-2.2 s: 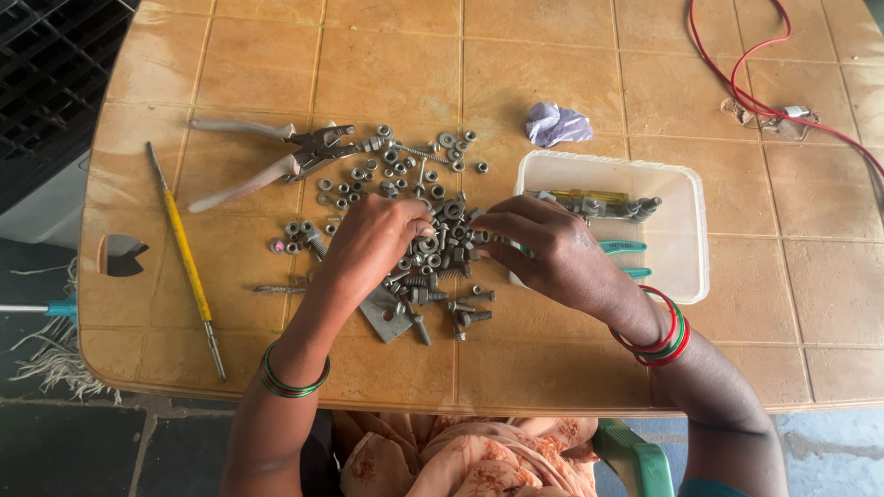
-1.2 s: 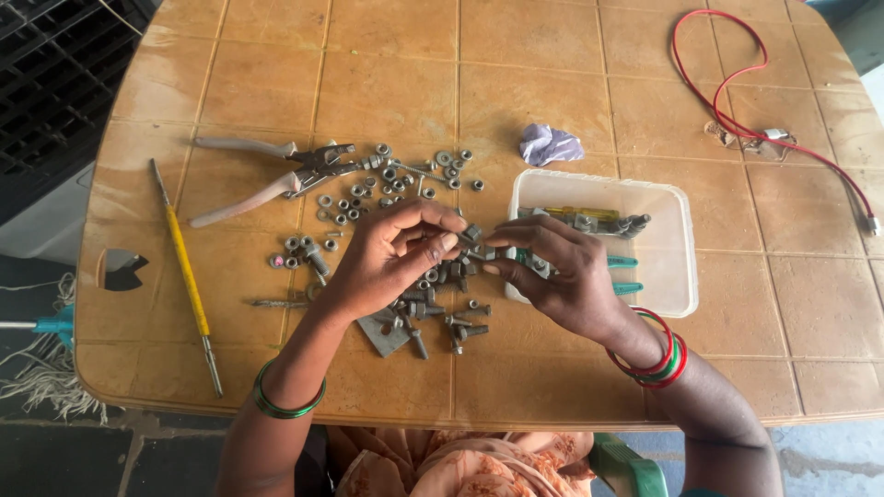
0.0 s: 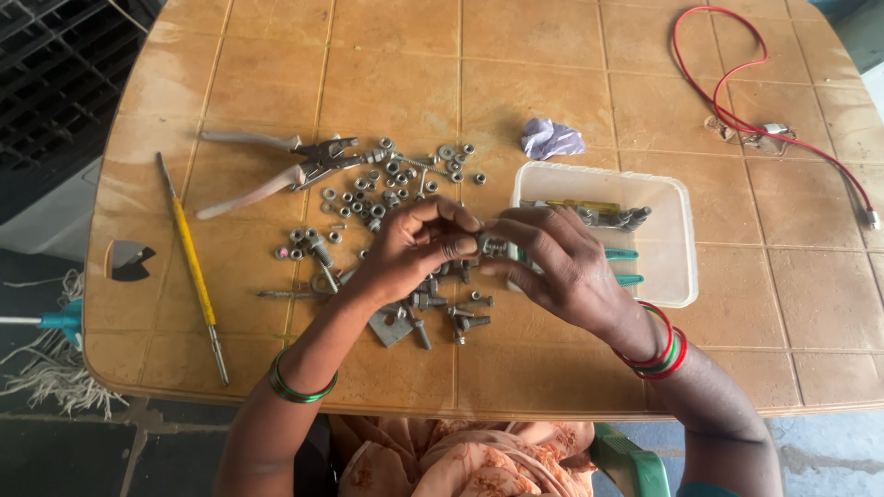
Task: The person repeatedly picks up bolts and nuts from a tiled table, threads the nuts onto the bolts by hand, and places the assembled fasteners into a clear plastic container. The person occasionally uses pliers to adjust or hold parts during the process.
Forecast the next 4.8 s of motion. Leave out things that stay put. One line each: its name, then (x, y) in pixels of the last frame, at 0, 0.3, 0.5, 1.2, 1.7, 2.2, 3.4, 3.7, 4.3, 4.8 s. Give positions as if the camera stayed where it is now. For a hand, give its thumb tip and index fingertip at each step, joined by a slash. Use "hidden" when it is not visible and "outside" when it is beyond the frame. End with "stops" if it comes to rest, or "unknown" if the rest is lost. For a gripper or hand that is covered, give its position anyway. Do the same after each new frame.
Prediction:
large steel bolt: (485, 246) (450, 202) (401, 164) (402, 168) (410, 174) (411, 171) (476, 215) (485, 234) (471, 212) (379, 150)
steel hex nut: (493, 247) (449, 202) (397, 165) (396, 170) (404, 176) (404, 173) (469, 216) (482, 234) (467, 213) (375, 155)
thick steel hex nut: hidden hidden hidden hidden hidden hidden (501, 214) (499, 234) (528, 214) hidden
left hand: (469, 247)/(471, 230) (427, 207)/(427, 192) (386, 178)/(381, 162) (384, 178)/(383, 168) (391, 183)/(391, 171) (391, 181)/(391, 169) (454, 225)/(453, 214) (469, 237)/(468, 228) (447, 216)/(447, 203) (369, 169)/(361, 153)
right hand: (489, 270)/(499, 229) (491, 236)/(494, 209) (463, 225)/(456, 214) (420, 200)/(428, 195) (427, 191)/(439, 184) (436, 199)/(438, 193) (511, 234)/(499, 203) (504, 248)/(499, 225) (524, 230)/(526, 199) (437, 250)/(415, 242)

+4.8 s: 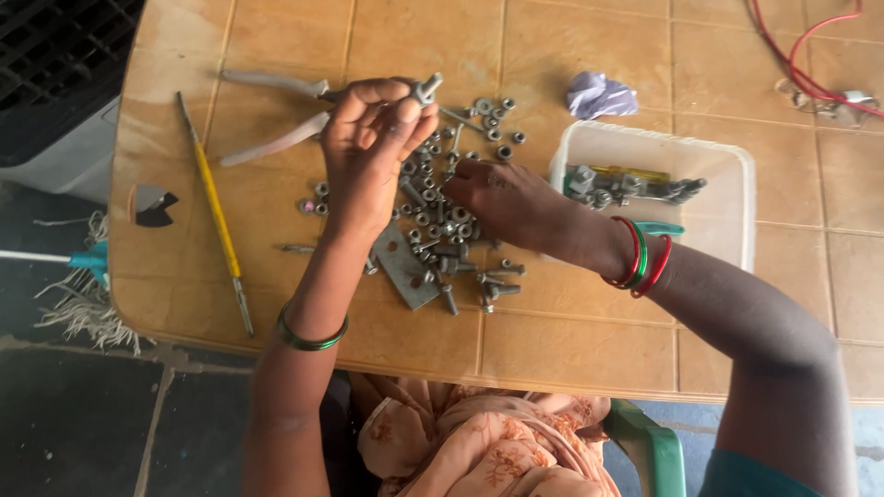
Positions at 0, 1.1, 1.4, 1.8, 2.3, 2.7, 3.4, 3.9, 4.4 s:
large steel bolt: (427, 88) (411, 81) (406, 81) (404, 79) (405, 80) (411, 81) (443, 102) (456, 110) (457, 112)
steel hex nut: (421, 94) (405, 87) (401, 85) (399, 83) (400, 84) (405, 87) (436, 105) (448, 113) (450, 114)
left hand: (414, 110)/(406, 91) (394, 105)/(388, 92) (388, 103)/(383, 87) (388, 102)/(381, 85) (387, 101)/(383, 87) (394, 102)/(388, 86) (425, 120)/(420, 104) (435, 124)/(432, 112) (436, 127)/(434, 113)
right hand: (474, 206)/(452, 196) (433, 244)/(402, 239) (451, 233)/(431, 228) (405, 261)/(374, 251) (410, 263)/(385, 245) (459, 182)/(454, 167) (518, 129)/(511, 122) (499, 149)/(501, 143) (491, 184)/(482, 172)

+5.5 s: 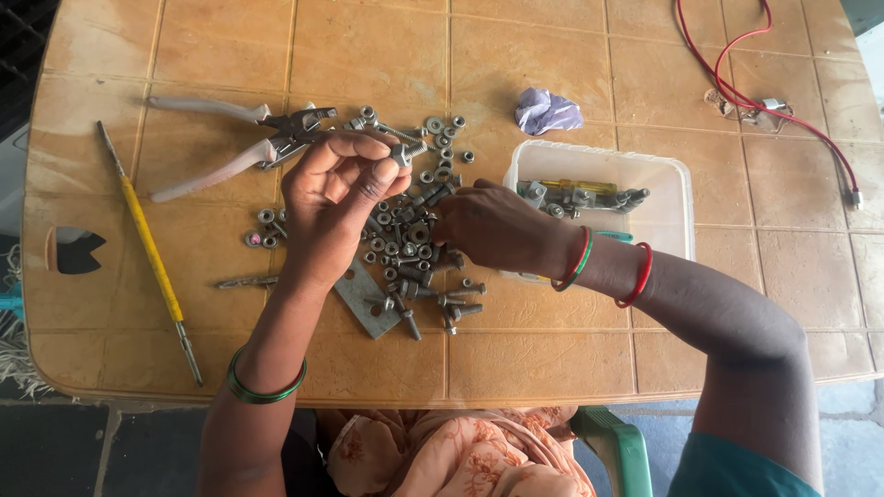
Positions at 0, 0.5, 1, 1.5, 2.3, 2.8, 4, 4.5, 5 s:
large steel bolt: (407, 152) (407, 153) (410, 157) (432, 171) (489, 221) (485, 233) (501, 246) (502, 238) (496, 224)
steel hex nut: (401, 155) (400, 156) (403, 159) (426, 172) (483, 221) (481, 231) hidden hidden (492, 224)
steel hex nut: hidden hidden hidden (473, 233) (513, 222) (498, 238) (510, 249) (511, 238) (509, 228)
left hand: (389, 167)/(385, 155) (389, 166)/(383, 153) (394, 171)/(388, 158) (415, 184)/(414, 174) (464, 224)/(465, 215) (466, 234)/(465, 224) (488, 256)/(496, 244) (488, 245)/(496, 231) (479, 235)/(488, 207)
right hand: (457, 245)/(439, 246) (476, 241)/(458, 248) (461, 224)/(456, 223) (481, 246)/(469, 224) (519, 238)/(519, 209) (523, 244)/(513, 226) (549, 257)/(525, 256) (510, 255)/(520, 244) (513, 245)/(519, 212)

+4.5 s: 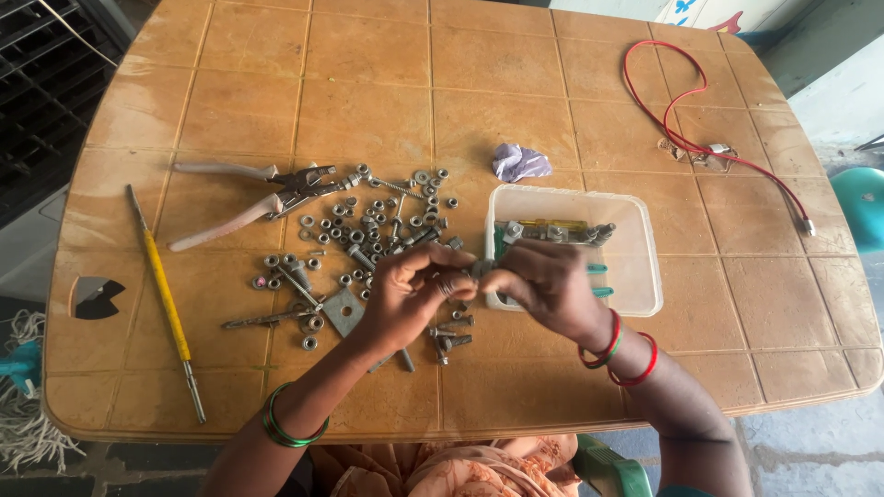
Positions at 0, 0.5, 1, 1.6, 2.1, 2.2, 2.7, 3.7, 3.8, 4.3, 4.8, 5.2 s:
large steel bolt: (477, 271) (470, 258) (478, 261) (345, 173) (373, 188) (378, 193) (399, 200) (440, 233) (448, 235) (419, 216) (374, 196) (378, 200)
steel hex nut: hidden (468, 258) (474, 261) (344, 181) (368, 194) (372, 199) (395, 207) (435, 234) (442, 237) (413, 217) (368, 200) (371, 204)
steel hex nut: (485, 271) (480, 260) (488, 261) (345, 173) (374, 186) (379, 192) (401, 199) (444, 231) (452, 234) (423, 214) (377, 194) (382, 198)
left hand: (464, 277)/(471, 264) (456, 269)/(462, 244) (459, 270)/(463, 244) (341, 198)/(336, 164) (361, 210)/(361, 176) (366, 213)/(367, 180) (387, 221)/(388, 189) (424, 245)/(432, 219) (430, 248)/(438, 222) (404, 231)/(409, 204) (360, 216)/(360, 187) (365, 222)/(365, 190)
right hand: (484, 285)/(493, 275) (485, 275)/(488, 245) (486, 287)/(492, 234) (469, 271)/(461, 256) (454, 297)/(453, 294) (450, 301)/(452, 295) (445, 274)/(427, 260) (480, 252)/(471, 228) (489, 241)/(481, 211) (486, 242)/(482, 217) (457, 254)/(441, 248) (452, 210)/(446, 208)

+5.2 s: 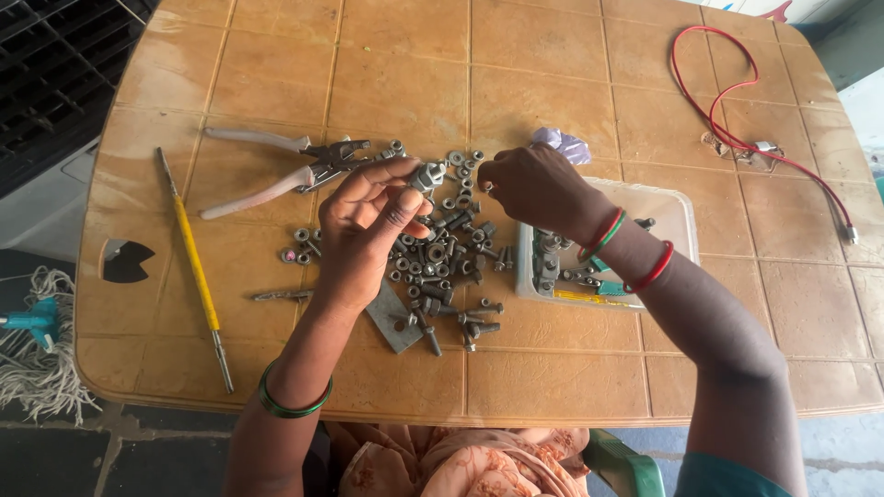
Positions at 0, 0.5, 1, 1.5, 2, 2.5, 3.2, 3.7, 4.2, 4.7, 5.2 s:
large steel bolt: (428, 175) (429, 177) (343, 137) (364, 145) (378, 152) (388, 154) (487, 217) (498, 245) (494, 242) (479, 248) (616, 223)
steel hex nut: (421, 179) (423, 181) (336, 144) (350, 151) (362, 156) (372, 160) (481, 223) (499, 248) (498, 242) hidden hidden
steel hex nut: (432, 174) (434, 175) (342, 134) (357, 143) (370, 148) (381, 153) (489, 220) (508, 248) (507, 242) hidden hidden
small steel hex nut: hidden hidden hidden hidden hidden hidden (514, 212) (522, 250) (516, 243) hidden hidden
left hand: (414, 198)/(415, 165) (415, 197)/(416, 167) (332, 162)/(322, 128) (341, 168)/(336, 134) (353, 175)/(348, 141) (365, 176)/(362, 144) (471, 233)/(480, 207) (492, 258)/(501, 235) (487, 251)/(496, 232) (496, 254)/(499, 227) (485, 246)/(489, 216)
right hand: (492, 192)/(486, 190) (506, 180)/(482, 176) (456, 207)/(442, 202) (426, 218)/(428, 215) (414, 211)/(400, 205) (403, 211)/(396, 209) (519, 227)/(510, 200) (527, 270)/(526, 241) (547, 270)/(538, 226) (550, 266)/(524, 236) (630, 206)/(625, 192)

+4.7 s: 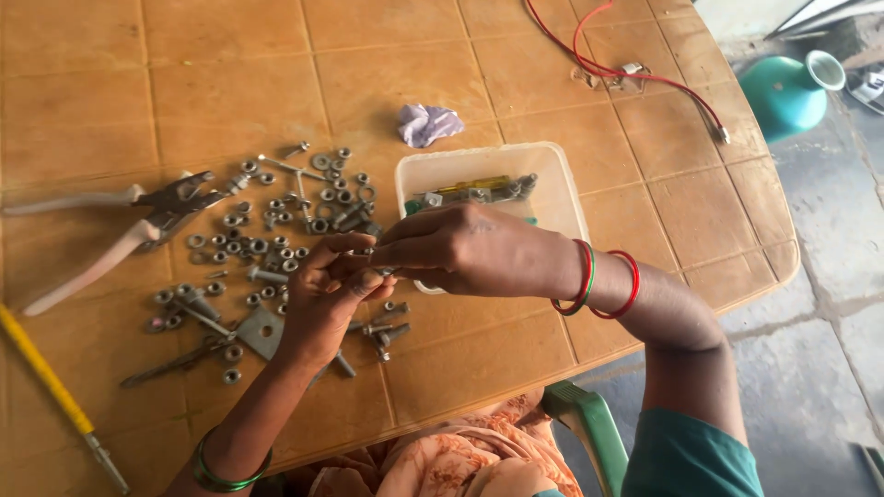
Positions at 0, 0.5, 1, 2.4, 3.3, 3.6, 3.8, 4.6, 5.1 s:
large steel bolt: (370, 258) (500, 191) (500, 201) (515, 197) (515, 197) (515, 197) (515, 197) (515, 197) hidden
grey hex nut: hidden hidden hidden (529, 168) (595, 193) (596, 192) (596, 192) (582, 185) (494, 207)
left hand: (373, 272)/(371, 241) (356, 270)/(356, 232) (352, 280)/(354, 246) (361, 285)/(366, 261) (487, 184)/(489, 188) (482, 193)/(491, 191) (483, 191)/(492, 186) (460, 221)/(462, 204) (467, 235)/(466, 218)
right hand: (415, 283)/(372, 263) (486, 189)/(476, 176) (505, 192)/(493, 185) (521, 178)/(517, 168) (588, 204)/(591, 182) (588, 204)/(590, 182) (588, 203)/(590, 183) (586, 200)/(578, 179) (496, 219)/(489, 198)

